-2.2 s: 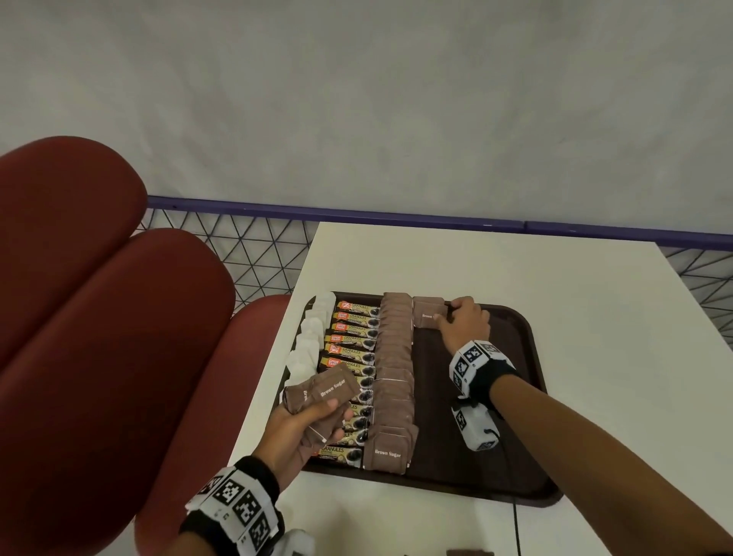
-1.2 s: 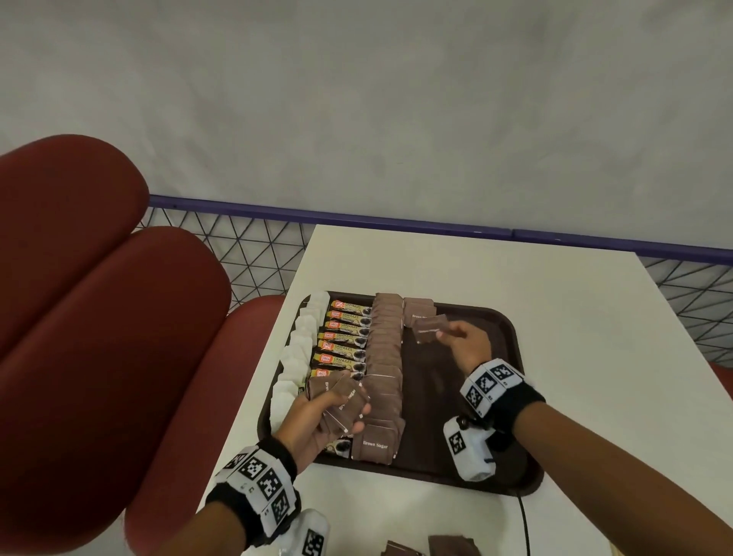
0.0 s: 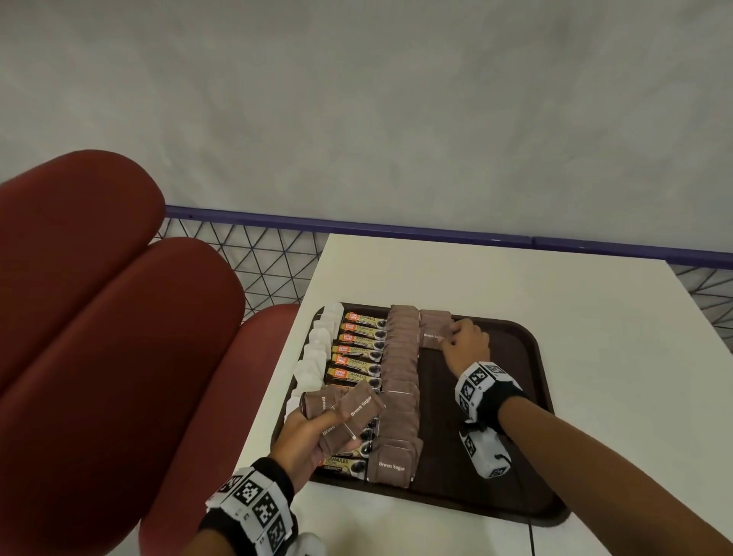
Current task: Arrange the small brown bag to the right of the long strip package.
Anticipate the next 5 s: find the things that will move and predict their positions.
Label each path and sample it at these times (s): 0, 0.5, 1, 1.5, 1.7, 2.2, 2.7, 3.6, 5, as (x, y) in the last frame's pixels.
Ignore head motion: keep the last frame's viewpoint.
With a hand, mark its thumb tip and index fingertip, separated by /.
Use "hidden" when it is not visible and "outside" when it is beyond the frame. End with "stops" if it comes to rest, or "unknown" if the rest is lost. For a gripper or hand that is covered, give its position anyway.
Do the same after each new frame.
handful of brown sugar packets: (334, 415) (361, 416) (358, 414) (343, 406) (339, 405) (346, 407) (359, 414) (343, 407) (364, 408)
brown sugar packet: (361, 405) (395, 403) (425, 364) (435, 344) (435, 344) (436, 343) (440, 347) hidden hidden
brown sugar packet: hidden hidden hidden hidden hidden (362, 398) (386, 401) (441, 352) (438, 350)
brown sugar packet: hidden hidden hidden hidden hidden hidden hidden (353, 395) (388, 392)
left hand: (351, 416)/(353, 395) (379, 412)/(380, 397) (375, 410)/(378, 396) (355, 405)/(358, 389) (352, 398)/(358, 388) (361, 407)/(365, 392) (380, 411)/(380, 398) (355, 410)/(360, 395) (380, 408)/(380, 388)
right hand: (444, 339)/(452, 331) (408, 381)/(403, 374) (439, 366)/(436, 358) (443, 350)/(449, 347) (444, 349)/(449, 348) (446, 345)/(466, 337) (398, 385)/(394, 373) (442, 359)/(452, 356) (399, 377)/(397, 371)

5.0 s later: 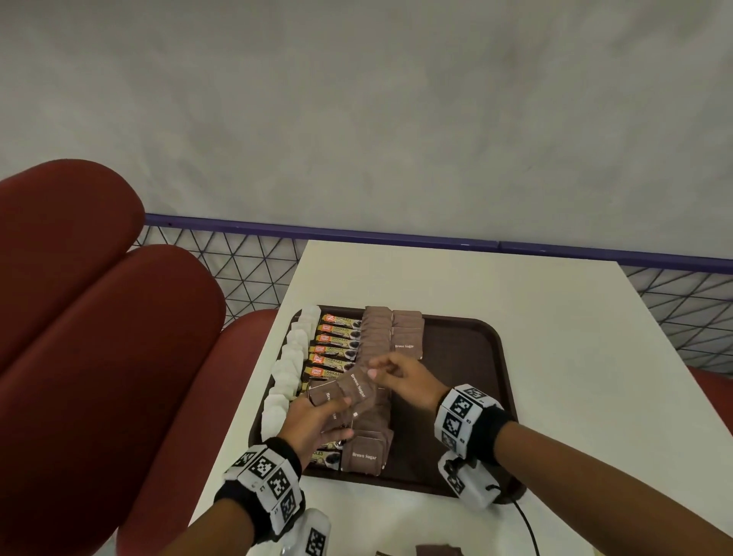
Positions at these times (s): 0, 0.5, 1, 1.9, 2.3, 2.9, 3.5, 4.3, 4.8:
handful of brown sugar packets: (337, 400) (326, 406) (319, 403) (323, 396) (328, 392) (332, 402) (317, 402) (329, 401) (345, 401)
brown sugar packet: (359, 384) (399, 352) (406, 350) (405, 350) (406, 353) hidden hidden hidden hidden
brown sugar packet: hidden hidden hidden (340, 393) (353, 387) (405, 350) (405, 357) stops
left hand: (351, 400)/(352, 382) (344, 404)/(351, 396) (329, 407)/(333, 392) (333, 397)/(335, 384) (348, 391)/(345, 375) (334, 398)/(344, 383) (318, 398)/(324, 382) (332, 396)/(331, 379) (348, 390)/(352, 382)
right hand: (370, 371)/(369, 367) (392, 361)/(407, 361) (411, 357)/(412, 351) (400, 350)/(416, 336) (364, 371)/(369, 373) (408, 355)/(414, 351) (414, 360)/(414, 350) (382, 363)/(390, 351) (356, 407)/(366, 401)

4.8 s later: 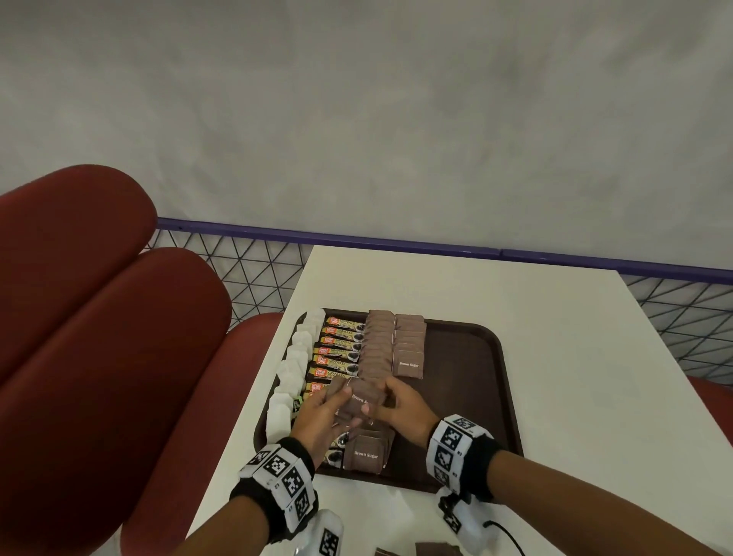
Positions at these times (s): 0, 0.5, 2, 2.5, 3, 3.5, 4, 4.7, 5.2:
pile of brown sugar packets: (429, 550) (429, 550) (429, 550) (429, 550) (429, 550) (429, 550) outside outside outside
brown sugar packet: (364, 399) (415, 362) (408, 367) hidden hidden hidden hidden hidden hidden
brown sugar packet: hidden (324, 394) (374, 391) (415, 376) (409, 372) (410, 376) (409, 382) stops
left hand: (352, 389)/(356, 382) (323, 389)/(327, 378) (355, 391)/(362, 383) (336, 402)/(336, 388) (334, 412)/(334, 397) (361, 462)/(367, 448) outside/(388, 531) outside/(383, 522) outside/(387, 506)
right hand: (359, 406)/(369, 401) (419, 367)/(421, 362) (366, 405)/(374, 399) (423, 378)/(427, 374) (409, 372)/(420, 360) (410, 380)/(422, 366) outside/(439, 517) outside/(426, 528) outside/(399, 526)

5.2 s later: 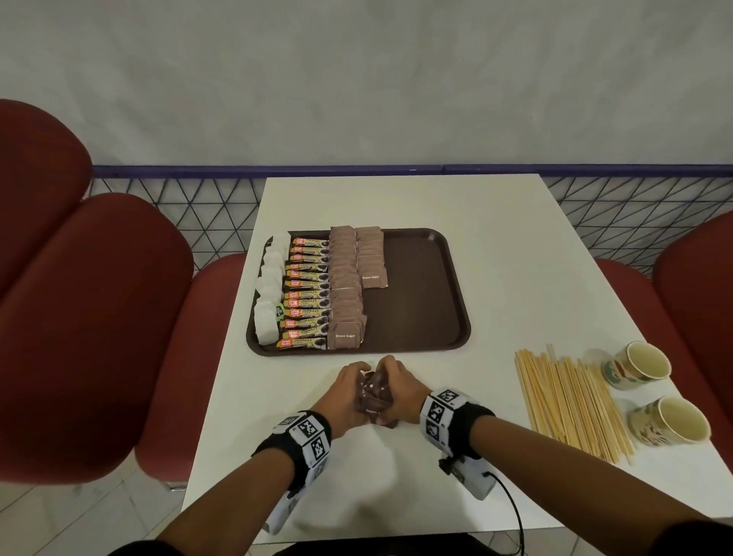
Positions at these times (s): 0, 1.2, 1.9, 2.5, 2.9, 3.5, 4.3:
pile of brown sugar packets: (373, 392) (373, 378) (350, 327) (341, 310) (338, 307) (326, 299) (304, 292)
brown sugar packet: hidden hidden hidden hidden (347, 308) (375, 275) (371, 279)
brown sugar packet: hidden hidden hidden hidden hidden (348, 339) (330, 333)
left hand: (374, 419)/(367, 366) (378, 411)/(370, 389) (352, 342)/(357, 329) (342, 333)/(339, 321) (349, 344)/(342, 322) (337, 338)/(327, 318) (318, 334)/(310, 315)
right hand: (377, 423)/(378, 376) (373, 406)/(369, 379) (352, 361)/(338, 327) (345, 324)/(335, 306) (344, 315)/(350, 308) (384, 278)/(385, 278) (378, 280)/(381, 265)

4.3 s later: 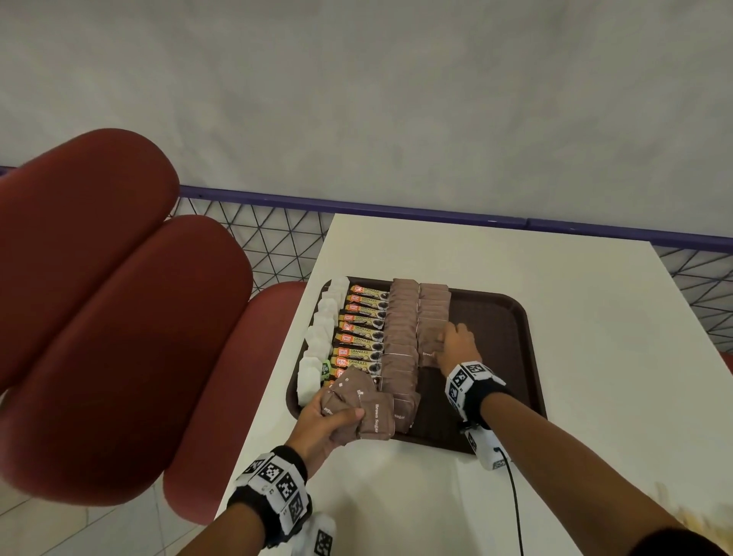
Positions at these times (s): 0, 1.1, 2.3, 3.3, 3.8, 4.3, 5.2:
pile of brown sugar packets: (357, 406) (384, 400) (357, 401) (378, 401) (359, 404) (361, 405) (385, 410)
brown sugar packet: (377, 415) (406, 408) (432, 363) hidden hidden hidden hidden
brown sugar packet: hidden hidden hidden (419, 388) (437, 375) (432, 376) hidden
left hand: (363, 415)/(358, 388) (388, 400)/(384, 382) (363, 397)/(361, 381) (380, 392)/(379, 379) (364, 396)/(361, 380) (363, 398)/(362, 381) (388, 397)/(386, 383)
right hand: (439, 351)/(445, 332) (401, 414)/(412, 404) (447, 361)/(435, 336) (421, 396)/(425, 391) (447, 373)/(446, 369) (441, 384)/(440, 359) (423, 382)/(430, 380)

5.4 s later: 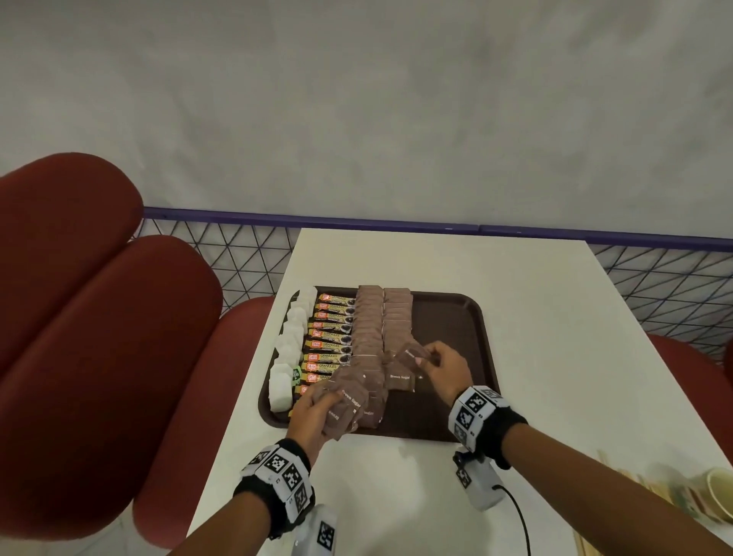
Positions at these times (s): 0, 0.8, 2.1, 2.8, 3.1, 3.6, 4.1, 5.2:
brown sugar packet: (411, 357) (399, 382) hidden hidden hidden hidden hidden hidden
brown sugar packet: hidden (341, 405) (405, 386) (400, 387) (401, 388) (401, 390) hidden hidden
brown sugar packet: hidden hidden hidden (343, 380) (361, 378) (412, 359) (404, 384) hidden
left hand: (344, 393)/(343, 381) (335, 400)/(332, 384) (333, 393)/(337, 386) (335, 391)/(337, 384) (352, 393)/(355, 388) (345, 387)/(349, 384) (334, 395)/(338, 387) (362, 400)/(362, 397)
right hand: (418, 358)/(419, 355) (403, 374)/(405, 350) (412, 386)/(416, 385) (391, 368)/(398, 354) (361, 383)/(352, 359) (411, 366)/(415, 361) (407, 393)/(409, 389) (384, 404)/(374, 370)

